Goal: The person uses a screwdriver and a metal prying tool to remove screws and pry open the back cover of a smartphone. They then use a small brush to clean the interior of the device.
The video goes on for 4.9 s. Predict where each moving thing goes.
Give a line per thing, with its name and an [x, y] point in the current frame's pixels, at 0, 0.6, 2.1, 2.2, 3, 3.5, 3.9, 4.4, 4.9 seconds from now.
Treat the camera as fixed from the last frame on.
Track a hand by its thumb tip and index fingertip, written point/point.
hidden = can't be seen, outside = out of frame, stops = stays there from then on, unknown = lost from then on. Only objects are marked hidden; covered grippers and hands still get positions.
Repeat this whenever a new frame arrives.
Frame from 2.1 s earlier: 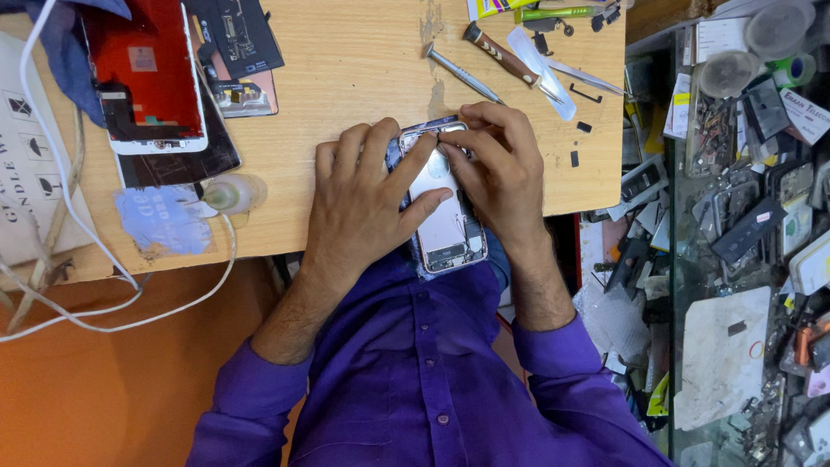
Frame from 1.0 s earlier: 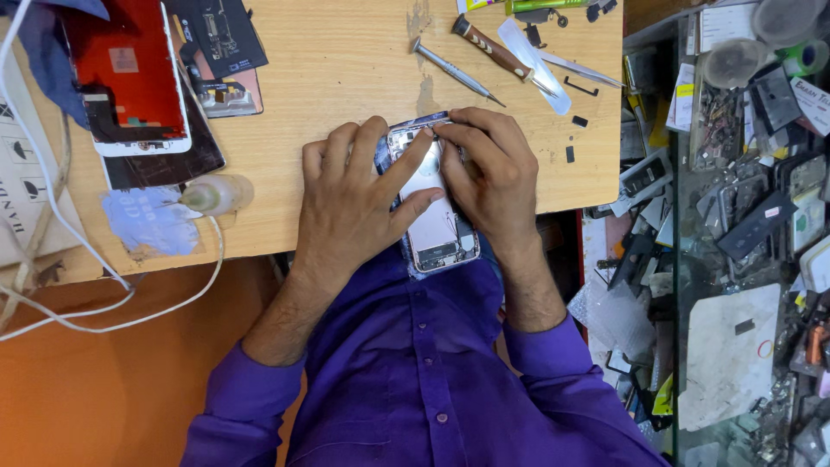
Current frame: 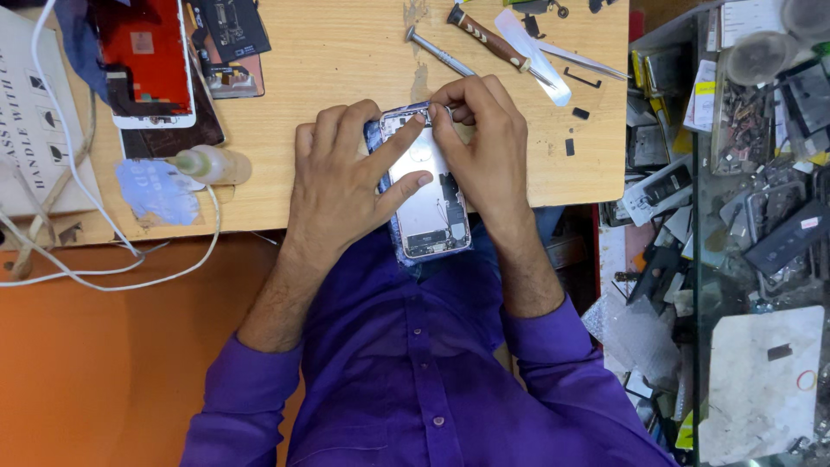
silver precision screwdriver: [447, 60] [447, 60] [447, 60] [447, 60] [447, 60] [447, 60] [436, 54] [628, 63] [596, 120]
left hand: [429, 181]/[416, 120] [426, 182]/[413, 122] [434, 176]/[416, 111] [435, 165]/[416, 110] [422, 162]/[414, 116] [403, 151]/[396, 115] [395, 139]/[391, 113] [398, 141]/[396, 118] [400, 141]/[396, 122]
right hand: [435, 108]/[440, 103] [434, 107]/[432, 98] [427, 108]/[433, 101] [428, 108]/[432, 101] [427, 108]/[431, 101] [442, 94]/[440, 85] [438, 55]/[449, 45] [605, 84]/[630, 58] [565, 130]/[662, 106]

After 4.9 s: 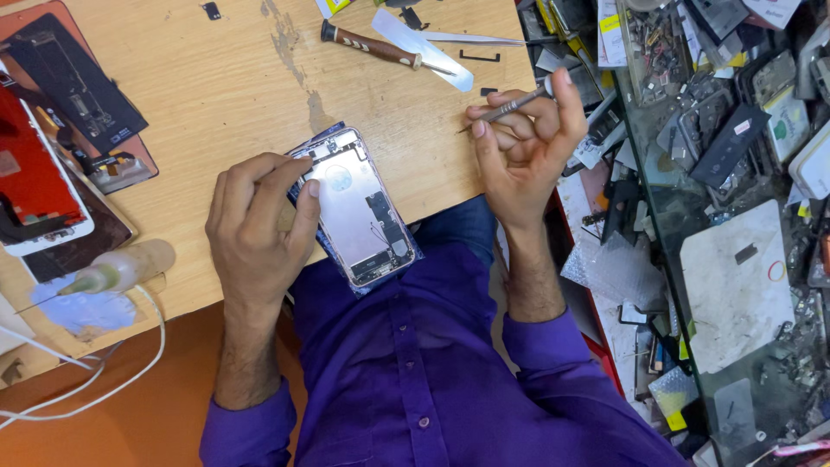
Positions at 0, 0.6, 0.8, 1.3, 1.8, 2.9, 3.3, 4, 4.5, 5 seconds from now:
silver precision screwdriver: [508, 108] [522, 112] [450, 141] [404, 156] [404, 158] [366, 110] [360, 121] [345, 133] [336, 122] [341, 119]
left hand: [316, 182]/[305, 165] [321, 189]/[307, 178] [338, 203]/[319, 193] [335, 204]/[319, 201] [335, 204]/[320, 201] [356, 206]/[328, 165] [357, 206]/[325, 164] [355, 202]/[325, 162] stops
right hand: [483, 123]/[566, 82] [490, 129]/[607, 91] [419, 169]/[530, 103] [378, 184]/[464, 118] [376, 185]/[464, 125] [358, 137]/[394, 75] [355, 143]/[369, 93] [346, 145]/[344, 114] [338, 135]/[331, 107] [330, 127]/[332, 89]

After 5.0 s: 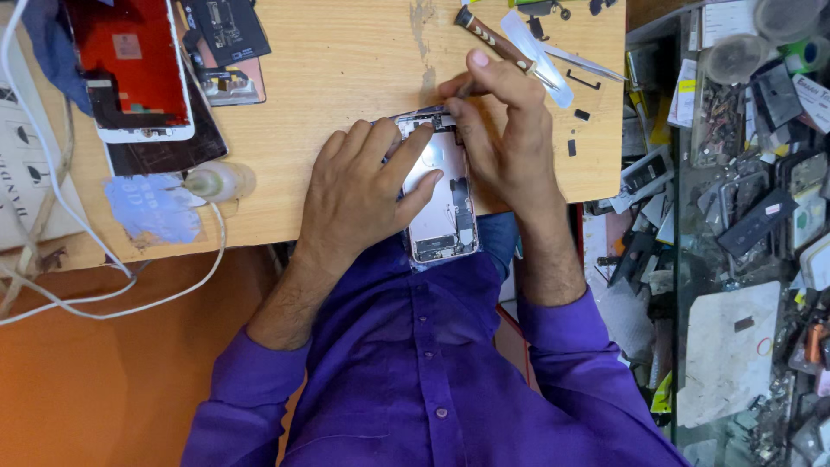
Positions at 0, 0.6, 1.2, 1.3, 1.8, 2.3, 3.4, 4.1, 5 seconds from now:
silver precision screwdriver: [464, 88] [593, 112] [613, 140] [609, 137] [544, 146] [511, 146] [484, 85] [489, 92] [496, 115]
left hand: [438, 174]/[426, 128] [431, 176]/[423, 121] [426, 162]/[422, 123] [426, 161]/[423, 124] [432, 175]/[423, 163] [430, 178]/[421, 173] [423, 150]/[402, 109] [423, 150]/[401, 107] [428, 159]/[411, 152]
right hand: [438, 95]/[482, 55] [549, 119]/[674, 97] [579, 143]/[682, 136] [575, 141]/[675, 132] [512, 157]/[626, 119] [474, 159]/[585, 112] [455, 104]/[533, 44] [456, 106]/[536, 56] [458, 131]/[563, 78]

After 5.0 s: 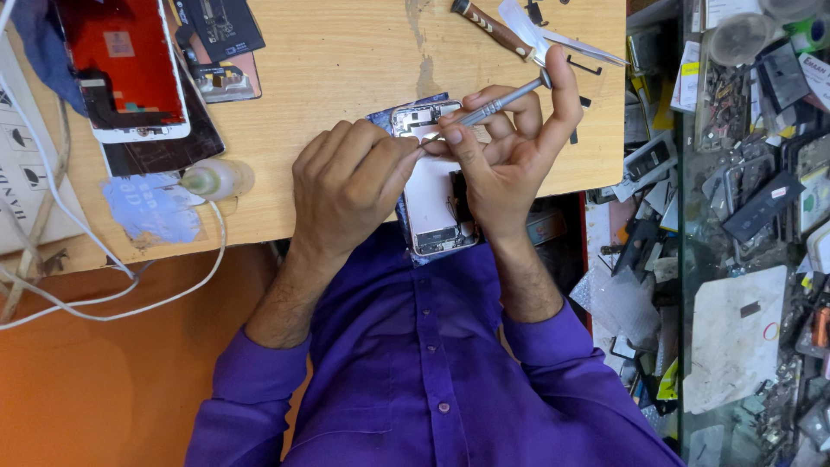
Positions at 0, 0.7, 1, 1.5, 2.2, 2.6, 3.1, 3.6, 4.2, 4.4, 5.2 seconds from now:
silver precision screwdriver: [490, 109] [487, 113] [485, 117] [477, 81] [470, 89] [475, 88] [476, 82] [467, 91] [453, 87] [448, 78] [454, 76]
left hand: [422, 154]/[405, 147] [422, 153]/[406, 146] [421, 153]/[408, 136] [418, 148]/[397, 103] [419, 149]/[397, 104] [418, 148]/[398, 106] [419, 153]/[413, 113] [420, 152]/[417, 117] [420, 151]/[415, 116] stops
right hand: [452, 126]/[558, 70] [451, 130]/[553, 77] [452, 132]/[553, 84] [450, 98]/[530, 37] [444, 104]/[502, 50] [449, 102]/[516, 42] [452, 100]/[519, 39] [444, 100]/[498, 51] [440, 93]/[455, 43] [434, 93]/[455, 46] [443, 87]/[453, 33]

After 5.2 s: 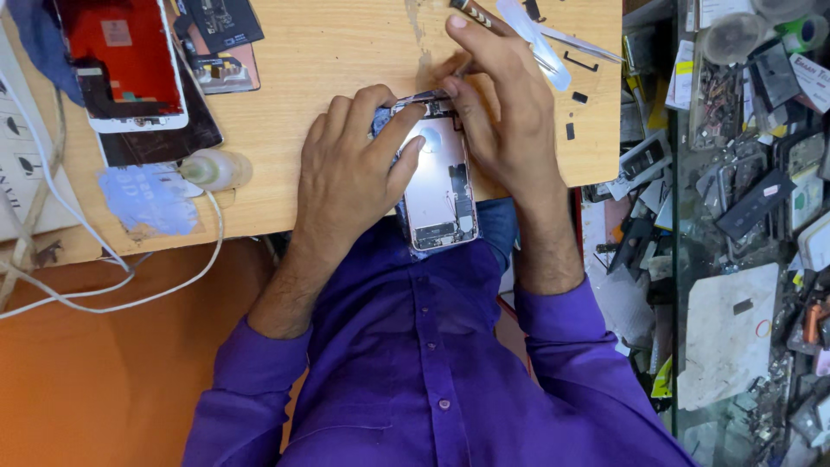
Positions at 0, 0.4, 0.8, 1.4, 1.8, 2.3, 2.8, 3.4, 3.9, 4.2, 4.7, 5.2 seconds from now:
opened smartphone housing: [434, 173] [432, 174] [432, 175] [445, 172] [445, 171] [440, 169] [440, 169] [440, 169] [440, 169] [440, 169] [440, 169] [445, 191]
silver precision screwdriver: [458, 70] [457, 68] [467, 91] [620, 123] [623, 122] [558, 161] [556, 166] [559, 172] [556, 176] [558, 176] [539, 136] [540, 116]
left hand: [419, 146]/[413, 108] [418, 148]/[415, 108] [418, 147]/[414, 107] [420, 141]/[420, 100] [420, 137]/[418, 105] [483, 203]/[473, 179] [474, 200]/[465, 185] [476, 198]/[468, 186] [475, 197]/[464, 184] [482, 204]/[466, 167] [426, 260]/[426, 193] [436, 268]/[417, 240]
right hand: [446, 81]/[459, 25] [437, 76]/[454, 28] [452, 96]/[507, 31] [587, 122]/[717, 121] [587, 122]/[720, 118] [530, 172]/[661, 124] [519, 183]/[655, 133] [521, 184]/[659, 148] [517, 184]/[662, 159] [517, 185]/[662, 159] [508, 149]/[622, 107] [507, 126]/[628, 88]

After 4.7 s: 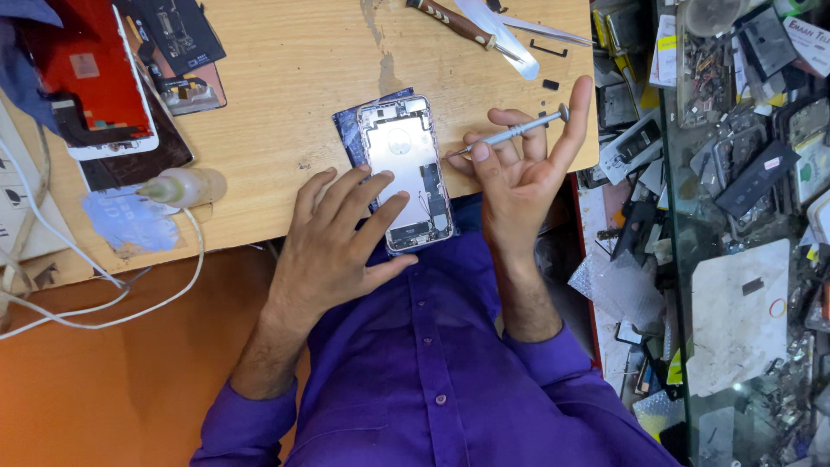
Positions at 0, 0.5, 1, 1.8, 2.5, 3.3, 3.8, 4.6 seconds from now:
opened smartphone housing: [406, 175] [410, 193] [409, 210] [409, 206] [409, 210] [416, 209] stops
silver precision screwdriver: [510, 134] [507, 114] [456, 114] [466, 96] [473, 97] [476, 93] [481, 92] [459, 128]
left hand: [410, 262]/[403, 197] [416, 268]/[394, 242] [423, 292]/[391, 246] [412, 303]/[395, 176] [417, 240]/[399, 171] [449, 208]/[405, 140] [411, 292]/[395, 201] [411, 275]/[384, 206]
right hand: [480, 148]/[589, 98] [475, 127]/[589, 80] [435, 133]/[512, 61] [442, 114]/[535, 44] [448, 113]/[540, 40] [451, 108]/[544, 43] [453, 108]/[546, 46] [441, 143]/[494, 85]

